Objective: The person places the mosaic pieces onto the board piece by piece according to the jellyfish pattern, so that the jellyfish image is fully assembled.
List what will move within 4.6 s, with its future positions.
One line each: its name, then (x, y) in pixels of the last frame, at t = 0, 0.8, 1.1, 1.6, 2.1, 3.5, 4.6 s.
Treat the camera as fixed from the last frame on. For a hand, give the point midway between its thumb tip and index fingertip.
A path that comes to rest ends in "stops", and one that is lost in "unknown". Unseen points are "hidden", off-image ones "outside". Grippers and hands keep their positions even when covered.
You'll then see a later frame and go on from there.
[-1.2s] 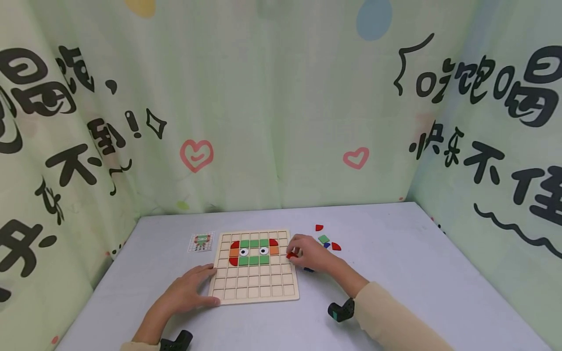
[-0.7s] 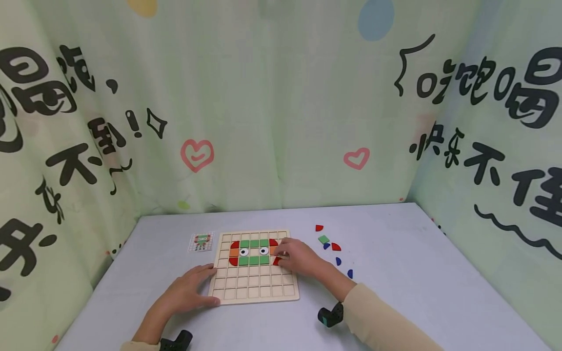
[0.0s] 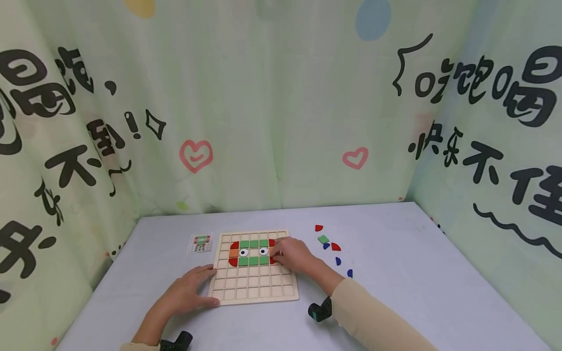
green square piece: (323, 239) (323, 239) (321, 240) (319, 241) (275, 259) (253, 270) (253, 270)
red quarter-circle piece: (319, 227) (319, 227) (319, 227) (319, 227) (319, 227) (318, 229) (281, 257)
right hand: (280, 256) (328, 240) (326, 240) (322, 240) (281, 258) (316, 229) (286, 257)

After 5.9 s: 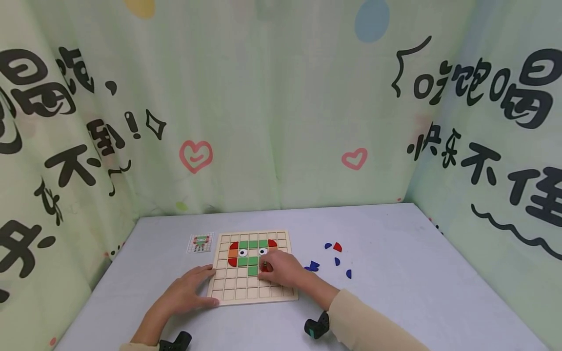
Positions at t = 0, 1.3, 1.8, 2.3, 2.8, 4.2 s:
right hand: (268, 272) (280, 267) (280, 267) (281, 267) (273, 266) (268, 267)

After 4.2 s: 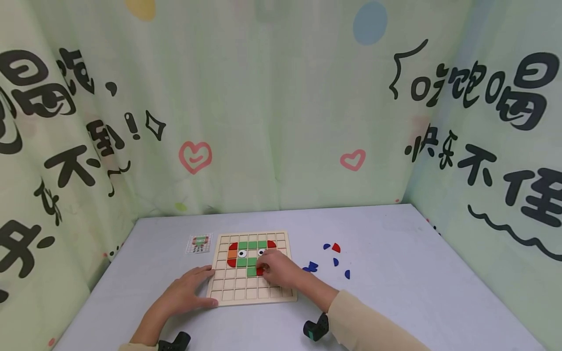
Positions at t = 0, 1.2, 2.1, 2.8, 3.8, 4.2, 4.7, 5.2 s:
red quarter-circle piece: (335, 248) (335, 248) (322, 254) (298, 256) (242, 273) stops
right hand: (267, 268) (309, 252) (329, 251) (306, 256) (251, 271) (256, 268) (306, 261) (319, 264)

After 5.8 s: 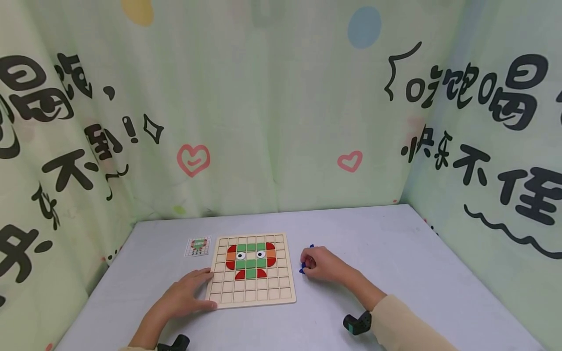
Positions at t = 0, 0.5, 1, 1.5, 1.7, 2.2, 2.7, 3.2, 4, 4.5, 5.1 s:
blue semicircle piece: (304, 264) (296, 270) (297, 271) (289, 267) (283, 267) (267, 281) (263, 283) stops
right hand: (310, 266) (303, 264) (305, 270) (295, 265) (288, 267) (272, 274) (269, 276) (268, 280) (293, 266) (314, 272) (307, 277)

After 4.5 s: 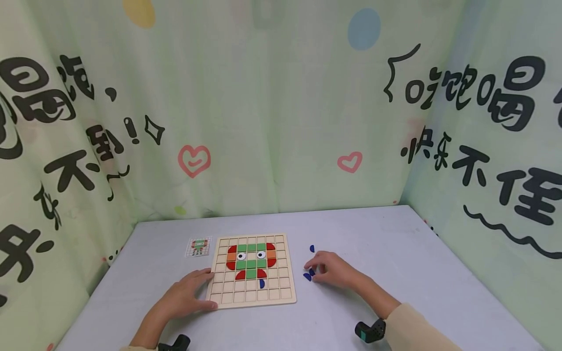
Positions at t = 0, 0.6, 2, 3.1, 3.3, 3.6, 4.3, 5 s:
blue semicircle piece: (312, 272) (308, 275) (263, 294) stops
blue semicircle piece: (307, 277) (307, 277) (307, 277) (309, 272) (307, 268) (306, 269) (301, 270) (288, 269)
right hand: (315, 272) (307, 277) (271, 291) (313, 272) (313, 268) (312, 268) (306, 270) (292, 270)

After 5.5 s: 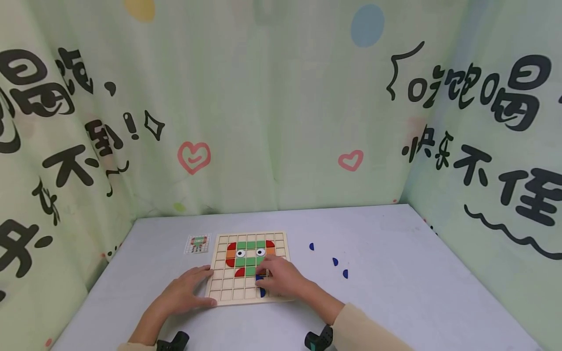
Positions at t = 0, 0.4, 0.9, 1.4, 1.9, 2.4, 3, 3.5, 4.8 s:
blue semicircle piece: (312, 246) (312, 246) (312, 246) (312, 246) (312, 246) (307, 257) (311, 254) (280, 270) (251, 293)
blue semicircle piece: (260, 277) (252, 279) stops
right hand: (264, 278) (257, 280) (257, 279) (295, 256) (318, 247) (315, 253) (313, 255) (285, 269) (295, 270)

